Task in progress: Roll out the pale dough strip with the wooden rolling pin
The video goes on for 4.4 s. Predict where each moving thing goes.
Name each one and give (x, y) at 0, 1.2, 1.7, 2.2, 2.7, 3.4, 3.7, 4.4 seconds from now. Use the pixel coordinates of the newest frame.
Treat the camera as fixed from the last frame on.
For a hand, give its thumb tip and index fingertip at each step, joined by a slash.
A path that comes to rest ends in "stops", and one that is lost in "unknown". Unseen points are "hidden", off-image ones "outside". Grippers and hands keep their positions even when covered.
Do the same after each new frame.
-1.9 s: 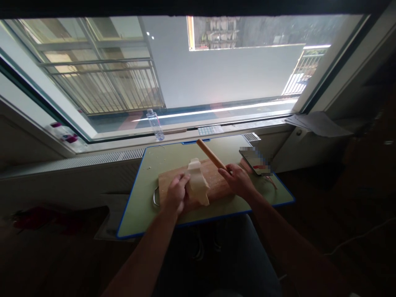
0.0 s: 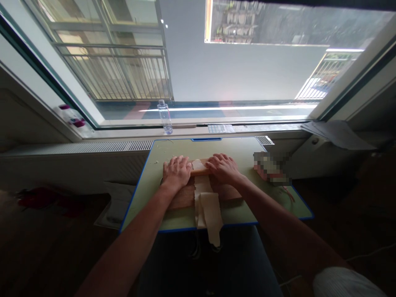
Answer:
wooden rolling pin: (199, 172) (201, 172) (202, 163) (201, 161) (202, 171) (200, 162) (200, 164) (205, 181)
left hand: (189, 164)/(189, 158) (191, 164)/(189, 160) (192, 151)/(191, 150) (193, 144)/(190, 145) (193, 161)/(191, 158) (196, 153)/(195, 153) (198, 162)/(196, 159) (196, 173)/(194, 173)
right hand: (206, 164)/(208, 162) (207, 166)/(213, 159) (206, 153)/(209, 152) (203, 146)/(211, 145) (209, 162)/(214, 155) (208, 151)/(209, 153) (205, 154)/(206, 154) (214, 172)/(215, 170)

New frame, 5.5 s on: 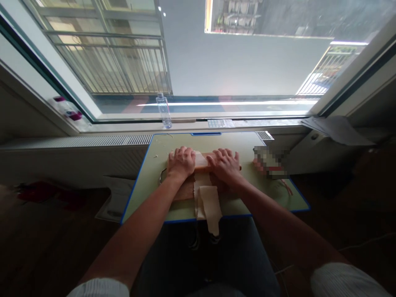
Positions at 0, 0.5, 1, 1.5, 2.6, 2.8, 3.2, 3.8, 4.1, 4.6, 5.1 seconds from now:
wooden rolling pin: (204, 169) (204, 165) (202, 159) (204, 170) (202, 161) (203, 166) (214, 164) (205, 175) (216, 160) (215, 191) (219, 175)
pale dough strip: (206, 194) (206, 194) (206, 194) (206, 194) (206, 194) (206, 194) (206, 194) (205, 191) (205, 173) (208, 174) (212, 181)
left hand: (193, 152)/(192, 154) (196, 153)/(194, 149) (196, 144)/(194, 143) (198, 165)/(195, 156) (198, 146)/(196, 144) (199, 159)/(196, 153) (188, 151)/(187, 152) (200, 151)/(199, 151) (199, 132)/(197, 132) (191, 141)/(190, 138) (198, 157)/(197, 150)
right hand: (209, 157)/(213, 153) (208, 155)/(211, 153) (207, 149)/(211, 143) (211, 167)/(216, 158) (204, 151)/(208, 148) (205, 168)/(208, 161) (223, 173)/(223, 170) (212, 194)/(216, 193) (219, 188)/(223, 185) (235, 209)/(236, 204) (224, 192)/(231, 190)

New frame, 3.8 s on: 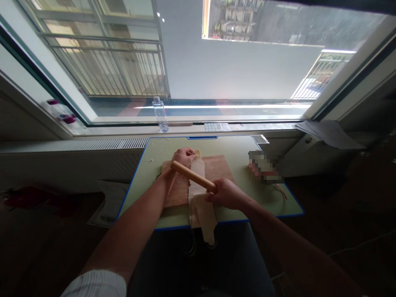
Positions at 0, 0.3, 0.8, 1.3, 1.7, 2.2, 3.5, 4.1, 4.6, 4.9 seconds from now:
wooden rolling pin: (200, 180) (210, 166) (211, 196) (214, 180) (210, 190) (223, 163) (199, 165) (200, 164) (200, 173) (198, 167)
pale dough strip: (200, 196) (200, 178) (204, 179) (208, 186) (205, 189) (205, 188) (203, 191) stops
left hand: (196, 155)/(195, 156) (194, 136)/(193, 137) (187, 145)/(186, 142) (193, 162)/(192, 154) (194, 165)/(195, 161) (200, 172)/(199, 161) (190, 156)/(190, 151) (189, 151)/(189, 149) (192, 165)/(190, 161) (191, 159)/(189, 154)
right hand: (207, 200)/(212, 198) (213, 194)/(218, 191) (230, 215)/(230, 209) (219, 197)/(226, 195) (221, 209)/(224, 208) (225, 175)/(233, 178) (203, 152)/(207, 147) (202, 148)/(209, 145) (208, 164)/(211, 160) (207, 158)/(211, 154)

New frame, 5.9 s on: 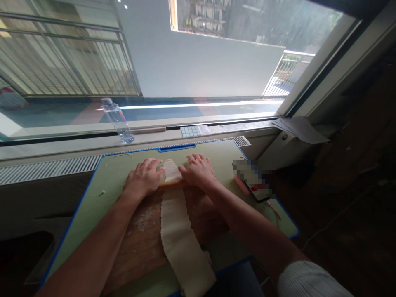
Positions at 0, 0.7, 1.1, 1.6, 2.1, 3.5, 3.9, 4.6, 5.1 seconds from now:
wooden rolling pin: (173, 184) (175, 203) (174, 192) (174, 178) (174, 187) (175, 189) (177, 204) (176, 184) (174, 178)
left hand: (163, 167)/(161, 160) (163, 197)/(162, 184) (163, 184)/(162, 174) (162, 160)/(160, 157) (164, 176)/(162, 169) (164, 176)/(163, 167) (165, 200)/(163, 186) (166, 173)/(164, 165) (161, 161)/(160, 157)
right hand: (181, 165)/(186, 159) (184, 192)/(188, 179) (181, 179)/(187, 168) (175, 159)/(186, 154) (179, 172)/(188, 162) (180, 173)/(186, 161) (186, 193)/(191, 178) (179, 170)/(186, 159) (175, 160)/(185, 151)

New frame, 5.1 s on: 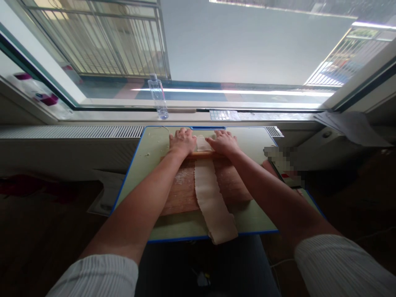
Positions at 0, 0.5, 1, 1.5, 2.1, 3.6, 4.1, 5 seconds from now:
wooden rolling pin: (202, 154) (204, 166) (207, 169) (200, 157) (198, 153) (201, 160) (202, 170) (200, 158)
left hand: (195, 136)/(192, 134) (198, 155)/(195, 149) (202, 169)/(197, 160) (195, 150)/(190, 148) (191, 141)/(190, 138) (194, 143)/(192, 139) (195, 157)/(192, 150) (196, 136)/(191, 137)
right hand: (206, 138)/(215, 132) (211, 154)/(217, 145) (217, 172)/(217, 165) (207, 149)/(210, 145) (207, 143)/(207, 139) (202, 138)/(211, 135) (206, 157)/(215, 147) (200, 136)/(211, 133)

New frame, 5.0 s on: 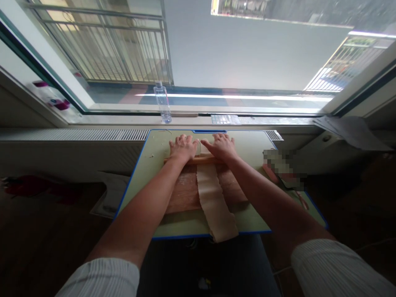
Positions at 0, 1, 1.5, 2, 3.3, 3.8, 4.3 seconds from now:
wooden rolling pin: (202, 160) (204, 169) (202, 162) (204, 170) (203, 172) (198, 167) (195, 159)
left hand: (198, 140)/(193, 140) (197, 156)/(194, 149) (197, 144)/(193, 140) (199, 157)/(196, 154) (203, 169)/(202, 162) (196, 166)/(192, 158) (195, 146)/(192, 140)
right hand: (202, 140)/(213, 136) (211, 155)/(218, 148) (207, 142)/(216, 139) (210, 157)/(218, 149) (212, 159)/(218, 151) (209, 159)/(212, 149) (204, 139)/(210, 136)

